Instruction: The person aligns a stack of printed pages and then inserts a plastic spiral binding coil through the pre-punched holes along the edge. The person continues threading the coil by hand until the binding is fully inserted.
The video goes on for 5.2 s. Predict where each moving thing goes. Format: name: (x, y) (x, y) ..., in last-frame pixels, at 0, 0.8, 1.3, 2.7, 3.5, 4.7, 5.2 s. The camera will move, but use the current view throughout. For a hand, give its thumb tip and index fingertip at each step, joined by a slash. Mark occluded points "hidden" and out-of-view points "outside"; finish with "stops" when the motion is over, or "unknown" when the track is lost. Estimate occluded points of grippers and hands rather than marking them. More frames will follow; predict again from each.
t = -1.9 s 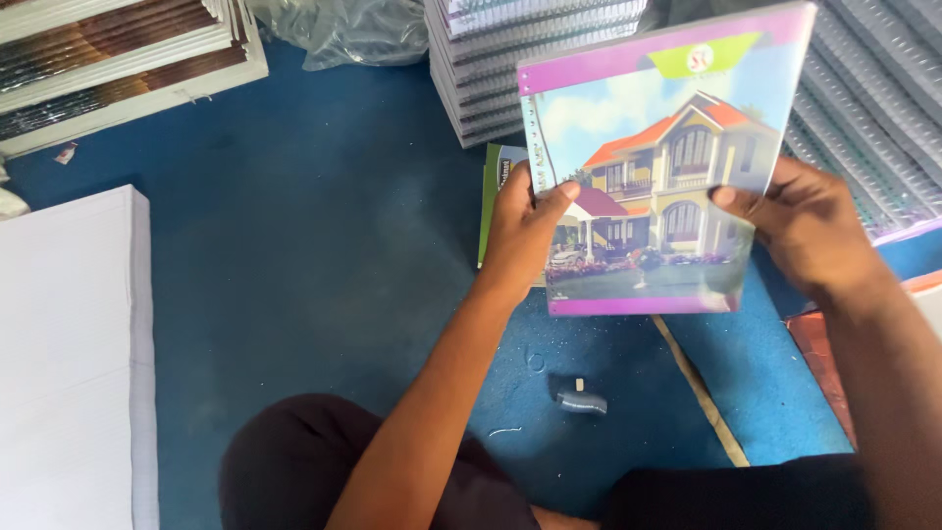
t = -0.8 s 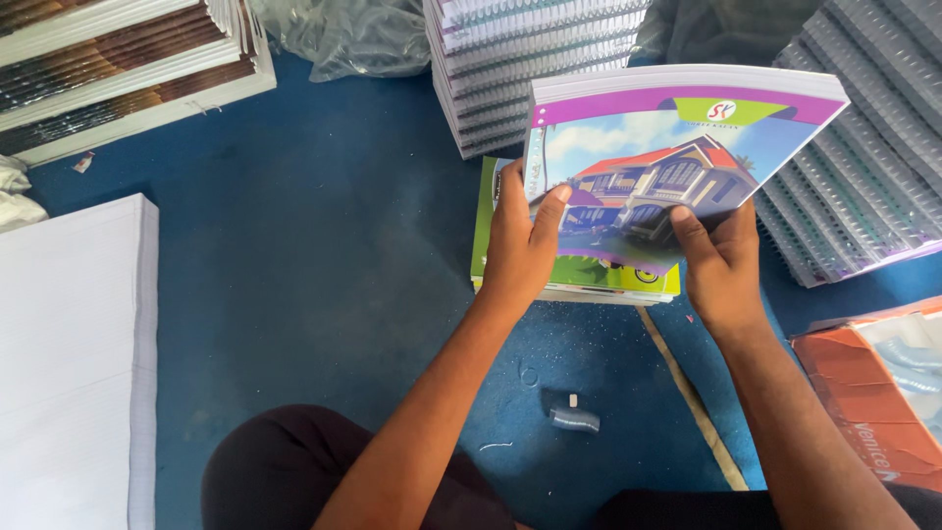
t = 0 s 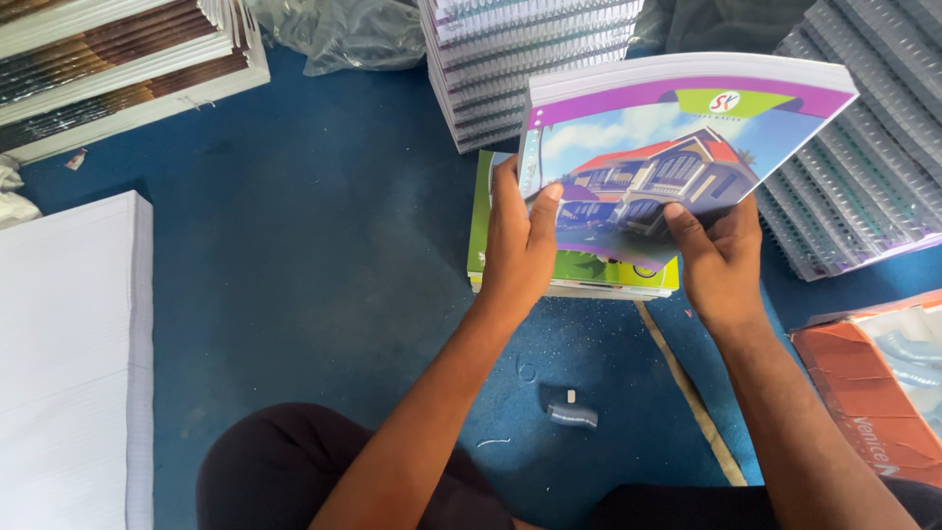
punched page stack with purple house cover: (659, 166) (627, 212) (600, 219) (603, 187) (629, 175) (625, 181) (617, 179)
left hand: (553, 187)/(538, 158) (558, 220)/(553, 204) (529, 226)/(524, 215) (399, 211)/(492, 188) (505, 193)/(511, 169) (521, 199)/(507, 174) (515, 192)/(502, 171)
right hand: (671, 211)/(697, 164) (678, 216)/(678, 191) (763, 174)/(692, 220) (686, 215)/(683, 167) (713, 202)/(708, 161) (699, 213)/(709, 183) (693, 205)/(704, 178)

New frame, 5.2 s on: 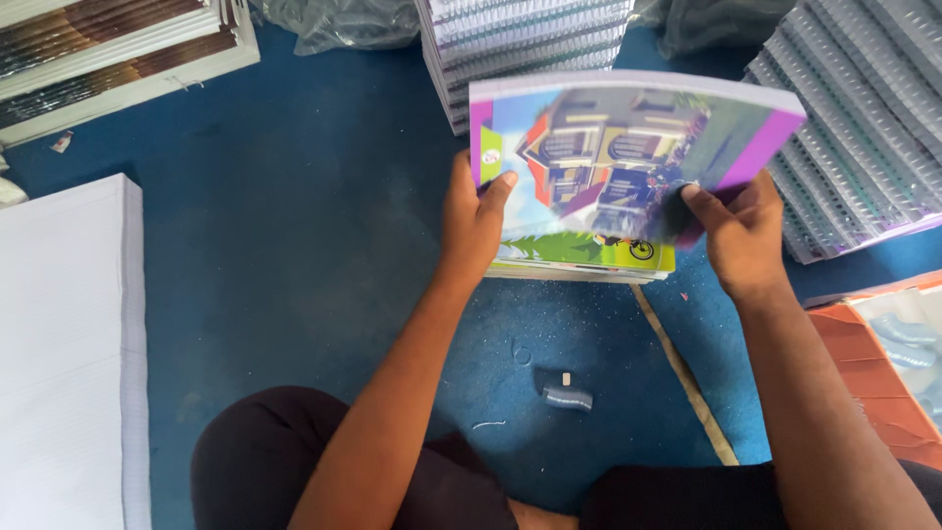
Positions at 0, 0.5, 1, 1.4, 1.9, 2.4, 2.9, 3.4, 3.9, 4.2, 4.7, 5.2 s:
punched page stack with purple house cover: (615, 162) (602, 184) (591, 208) (589, 209) (585, 212) (587, 212) (584, 208) stops
clear plastic spiral coil: (568, 396) (568, 396) (568, 396) (568, 396) (568, 396) (568, 396) (568, 396) (568, 396) (580, 384) (576, 366) (582, 300) (583, 292)
left hand: (512, 175)/(499, 153) (503, 178)/(501, 166) (506, 194)/(491, 191) (509, 195)/(491, 193) (505, 200)/(477, 189) (506, 201)/(482, 192) (496, 182)/(464, 169) (558, 219)/(559, 201) (567, 401)/(567, 358) (572, 380)/(565, 350) (581, 296)/(587, 293) (573, 288)/(580, 291)
right hand: (691, 189)/(703, 161) (690, 186)/(691, 163) (661, 207)/(662, 193) (655, 213)/(682, 194) (658, 216)/(689, 197) (662, 215)/(687, 215) (673, 203)/(725, 184) (599, 300)/(602, 282) (590, 413)/(587, 383) (588, 379)/(576, 352) (599, 318)/(599, 279) (615, 309)/(606, 291)

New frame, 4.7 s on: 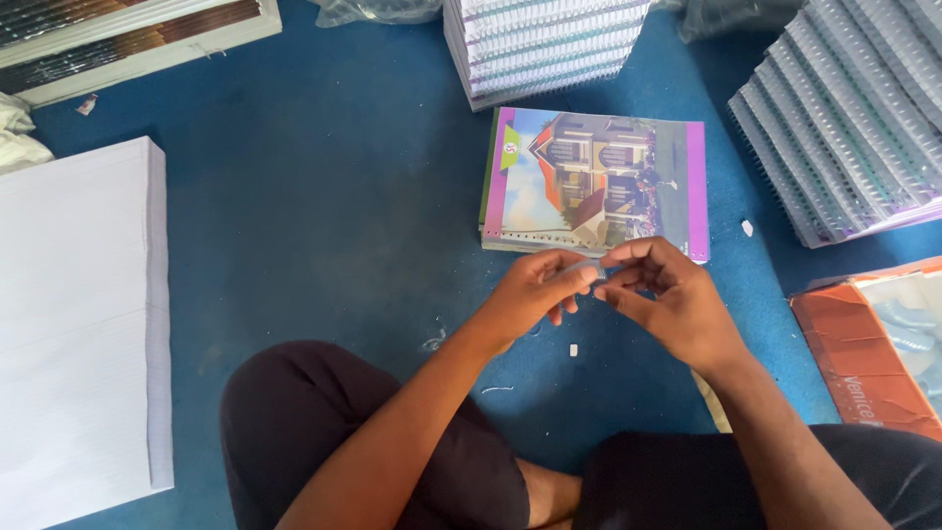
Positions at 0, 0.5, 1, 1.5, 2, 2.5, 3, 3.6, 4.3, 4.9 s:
clear plastic spiral coil: (592, 274) (594, 265) (597, 266) (589, 265) (577, 261) (578, 201) (577, 197) (567, 250) (570, 251) (586, 252)
left hand: (590, 273)/(595, 272) (582, 264)/(589, 269) (572, 273)/(581, 261) (559, 281)/(585, 269) (558, 253)/(568, 258) (484, 204)/(490, 207) (425, 193)/(431, 194) (545, 242)/(550, 248) (557, 241)/(568, 247) (584, 261)/(584, 253)
right hand: (606, 296)/(608, 258) (623, 287)/(615, 269) (692, 241)/(683, 251) (689, 241)/(691, 259) (696, 235)/(696, 245) (817, 200)/(818, 203) (873, 211)/(873, 210) (656, 224)/(656, 232) (591, 266)/(586, 253) (599, 262)/(596, 256)

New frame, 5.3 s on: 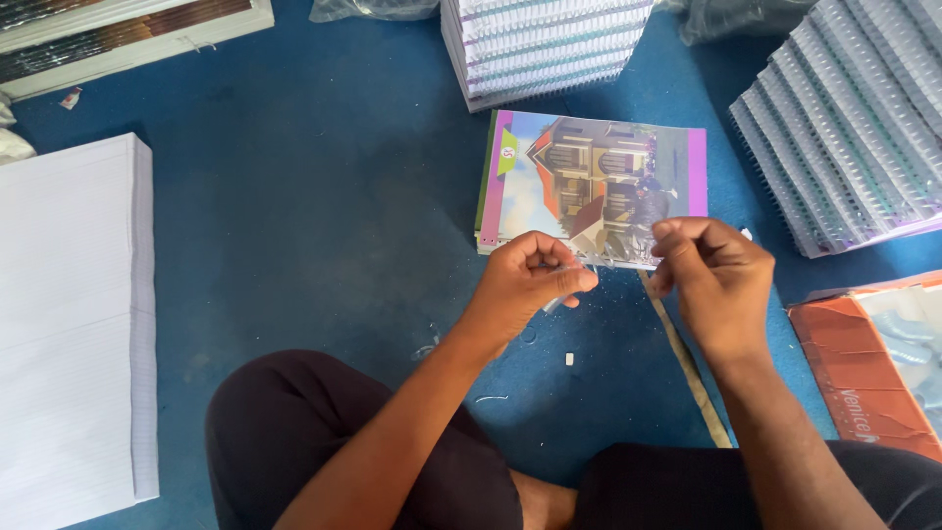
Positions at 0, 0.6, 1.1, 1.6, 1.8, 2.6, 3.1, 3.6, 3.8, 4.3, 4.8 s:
clear plastic spiral coil: (606, 253) (614, 225) (619, 228) (603, 242) (599, 236) (599, 238) (632, 239) (636, 222) (629, 205) (627, 197) (621, 238)
left hand: (589, 275)/(578, 261) (519, 231)/(521, 230) (526, 234)/(532, 237) (587, 274)/(587, 269) (583, 271)/(582, 263) (589, 276)/(584, 259) (589, 271)/(582, 256) (515, 226)/(517, 222) (480, 206)/(482, 210) (448, 195)/(450, 197) (568, 263)/(577, 268)
right hand: (669, 227)/(655, 232) (763, 206)/(761, 211) (756, 203)/(750, 214) (643, 229)/(637, 238) (642, 230)/(639, 218) (593, 273)/(591, 256) (677, 217)/(673, 223) (744, 208)/(732, 213) (758, 202)/(754, 208) (768, 200)/(760, 208) (647, 230)/(646, 234)

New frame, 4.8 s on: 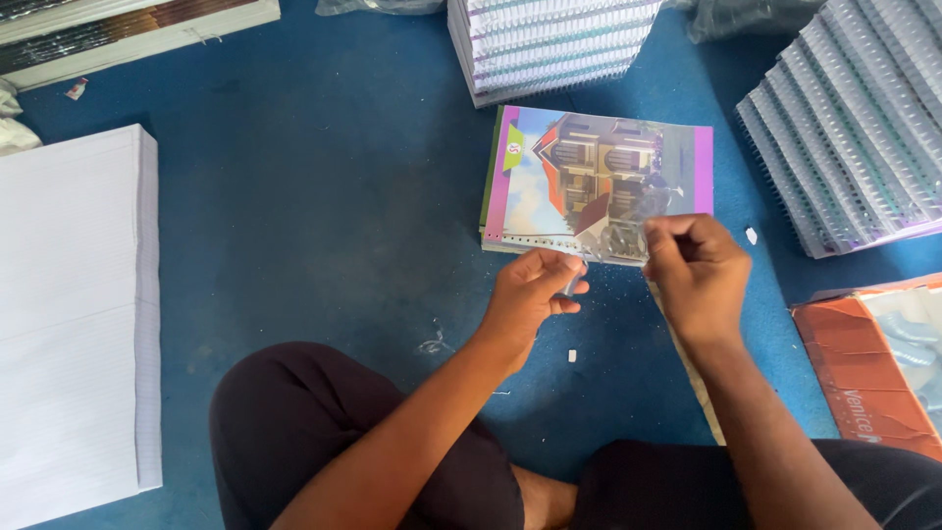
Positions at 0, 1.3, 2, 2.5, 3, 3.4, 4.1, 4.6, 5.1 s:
clear plastic spiral coil: (626, 236) (615, 229) (620, 234) (630, 231) (621, 210) (598, 191) (570, 196) (576, 193) (618, 227)
left hand: (572, 260)/(580, 266) (579, 277)/(583, 263) (592, 278)/(562, 246) (580, 264)/(582, 256) (501, 199)/(507, 201) (406, 188)/(413, 186) (308, 196)/(318, 189) (356, 189)/(362, 186) (544, 249)/(550, 250)
right hand: (652, 228)/(651, 232) (596, 282)/(585, 252) (609, 264)/(615, 258) (632, 247)/(631, 253) (710, 211)/(700, 225) (747, 201)/(739, 213) (761, 205)/(753, 213) (737, 207)/(729, 217) (634, 233)/(628, 247)

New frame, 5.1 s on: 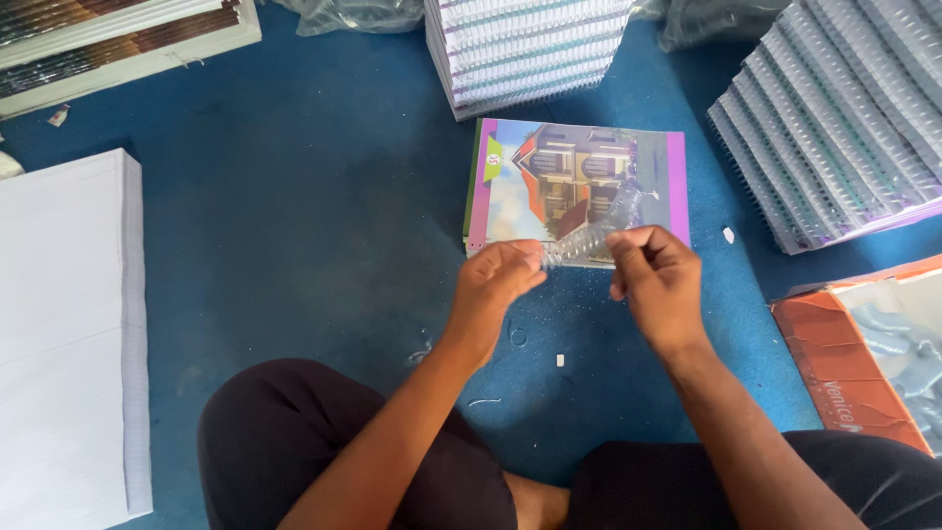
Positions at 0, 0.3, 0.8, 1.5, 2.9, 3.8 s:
clear plastic spiral coil: (601, 233) (589, 237) (590, 233) (568, 202) (525, 193) (579, 239)
left hand: (529, 256)/(535, 257) (533, 246)/(536, 241) (551, 265)/(539, 255) (394, 195)/(407, 174) (231, 196)/(239, 195) (514, 257)/(518, 246)
right hand: (616, 238)/(611, 251) (582, 259)/(577, 265) (590, 251)/(588, 253) (682, 206)/(678, 222) (756, 189)/(752, 204) (589, 249)/(589, 259)

